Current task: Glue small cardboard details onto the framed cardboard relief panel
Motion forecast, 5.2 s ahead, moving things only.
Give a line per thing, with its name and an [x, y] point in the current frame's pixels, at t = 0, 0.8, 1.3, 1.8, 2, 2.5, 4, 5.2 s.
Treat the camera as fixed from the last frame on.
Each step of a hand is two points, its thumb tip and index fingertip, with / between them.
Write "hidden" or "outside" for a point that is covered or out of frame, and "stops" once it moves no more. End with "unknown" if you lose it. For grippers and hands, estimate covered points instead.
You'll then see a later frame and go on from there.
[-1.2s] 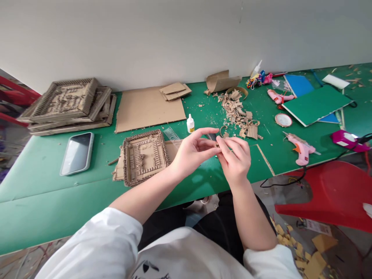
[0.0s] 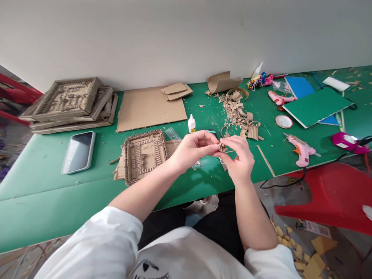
left hand: [222, 148]/[217, 144] [222, 149]/[221, 143] [221, 148]/[220, 146] [221, 149]/[215, 140] [222, 148]/[217, 138] [223, 149]/[220, 136] [219, 144]/[216, 132] [218, 139]/[214, 139]
right hand: [215, 152]/[220, 139] [221, 149]/[219, 142] [223, 149]/[225, 140] [220, 150]/[219, 144] [219, 150]/[219, 145] [218, 149]/[217, 142] [214, 148]/[216, 134] [212, 146]/[216, 134]

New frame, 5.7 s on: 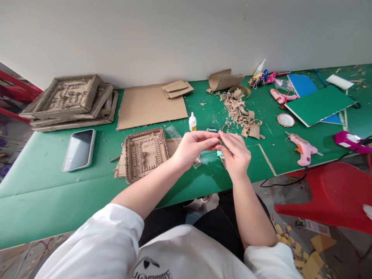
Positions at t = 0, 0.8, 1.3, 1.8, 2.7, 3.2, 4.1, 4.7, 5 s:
left hand: [221, 139]/[219, 135] [222, 141]/[217, 140] [222, 142]/[214, 133] [223, 145]/[220, 134] [221, 149]/[227, 135] [222, 148]/[223, 131] [146, 174]/[155, 158] [148, 150]/[153, 147] [152, 153]/[156, 152]
right hand: [217, 145]/[219, 132] [218, 147]/[218, 134] [213, 148]/[216, 133] [215, 148]/[213, 138] [213, 152]/[213, 142] [211, 150]/[210, 139] [140, 179]/[132, 169] [163, 143]/[153, 134] [168, 145]/[158, 136]

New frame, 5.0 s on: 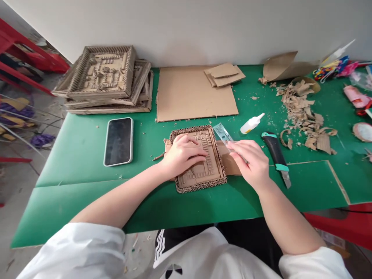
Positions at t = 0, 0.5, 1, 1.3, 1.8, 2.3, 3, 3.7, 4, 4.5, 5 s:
left hand: [205, 158]/[207, 156] [202, 153]/[202, 146] [204, 155]/[203, 152] [204, 155]/[204, 150] [202, 157]/[205, 154] [204, 159]/[204, 156] [202, 157]/[207, 158] [204, 159]/[207, 155] [204, 158]/[208, 151] [203, 159]/[206, 155] [205, 161]/[207, 154]
right hand: [232, 153]/[227, 143] [234, 152]/[228, 142] [231, 154]/[226, 145] [231, 154]/[224, 145] [230, 155]/[224, 146] [230, 154]/[222, 145] [230, 155]/[223, 145] [218, 162]/[208, 159] [213, 164]/[204, 159] [219, 161]/[206, 157] [223, 155]/[212, 153]

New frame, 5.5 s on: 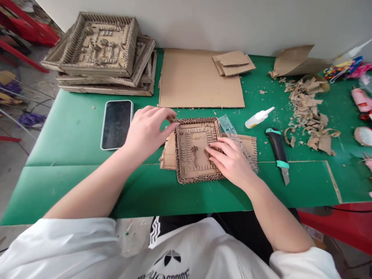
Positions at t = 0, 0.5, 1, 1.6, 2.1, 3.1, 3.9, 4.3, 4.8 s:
small rolled cardboard rosette: [174, 121] [142, 146] [142, 146] [142, 146] [142, 146] [142, 146] [142, 146] [145, 146] [201, 159]
short cardboard stick: hidden hidden hidden [213, 154] [210, 166] [229, 167] [273, 153] [266, 153] [266, 153]
left hand: [176, 124]/[175, 118] [199, 183]/[203, 176] [199, 183]/[203, 176] [198, 183]/[203, 177] [198, 182]/[204, 177] [197, 182]/[203, 176] [138, 145]/[140, 139] [146, 146]/[146, 144] [207, 153]/[208, 153]
right hand: [213, 156]/[207, 148] [211, 155]/[208, 154] [208, 155]/[208, 155] [212, 158]/[210, 160] [215, 165]/[211, 167] [235, 172]/[231, 171] [278, 151]/[279, 143] [279, 152]/[278, 146] [282, 155]/[279, 148]

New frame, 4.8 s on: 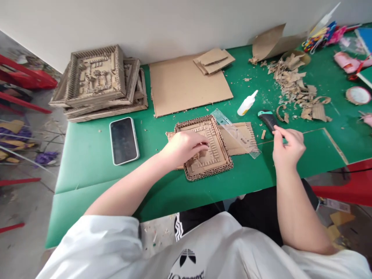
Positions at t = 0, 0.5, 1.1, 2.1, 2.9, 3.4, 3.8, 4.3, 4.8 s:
small rolled cardboard rosette: [203, 152] [204, 151] [205, 149] [207, 144] [208, 139] [208, 135] [164, 117] [150, 126] [148, 131]
left hand: [207, 146]/[209, 145] [213, 144]/[212, 143] [208, 148]/[210, 145] [196, 140]/[207, 148] [207, 146]/[213, 147] [204, 138]/[209, 130] [164, 119]/[165, 116] [149, 131]/[152, 130] [158, 122]/[156, 119]
right hand: [277, 132]/[273, 126] [277, 132]/[273, 127] [278, 131]/[273, 127] [278, 131]/[272, 127] [277, 131]/[272, 127] [278, 131]/[272, 127] [276, 131]/[271, 127] [276, 131]/[272, 126] [294, 123]/[288, 119]

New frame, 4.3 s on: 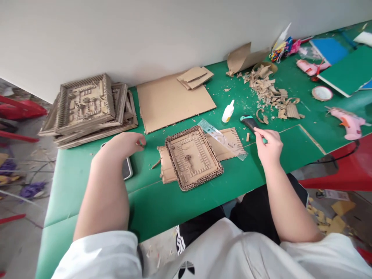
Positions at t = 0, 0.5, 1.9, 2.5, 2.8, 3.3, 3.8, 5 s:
curved thin cardboard strip: [257, 115] [259, 114] [206, 144] [204, 147] [202, 151] [200, 150] [201, 153] [204, 161]
left hand: [140, 148]/[143, 147] [148, 138]/[146, 136] [194, 148]/[197, 147] [196, 154]/[200, 156] [198, 157]/[202, 160] [199, 154]/[203, 155] [201, 159]/[204, 161] [202, 164]/[206, 162]
right hand: [257, 132]/[253, 129] [271, 123]/[266, 121] [205, 151]/[201, 139] [206, 151]/[202, 146] [204, 154]/[204, 150] [207, 152]/[195, 146] [204, 162]/[198, 148] [202, 165]/[204, 161]

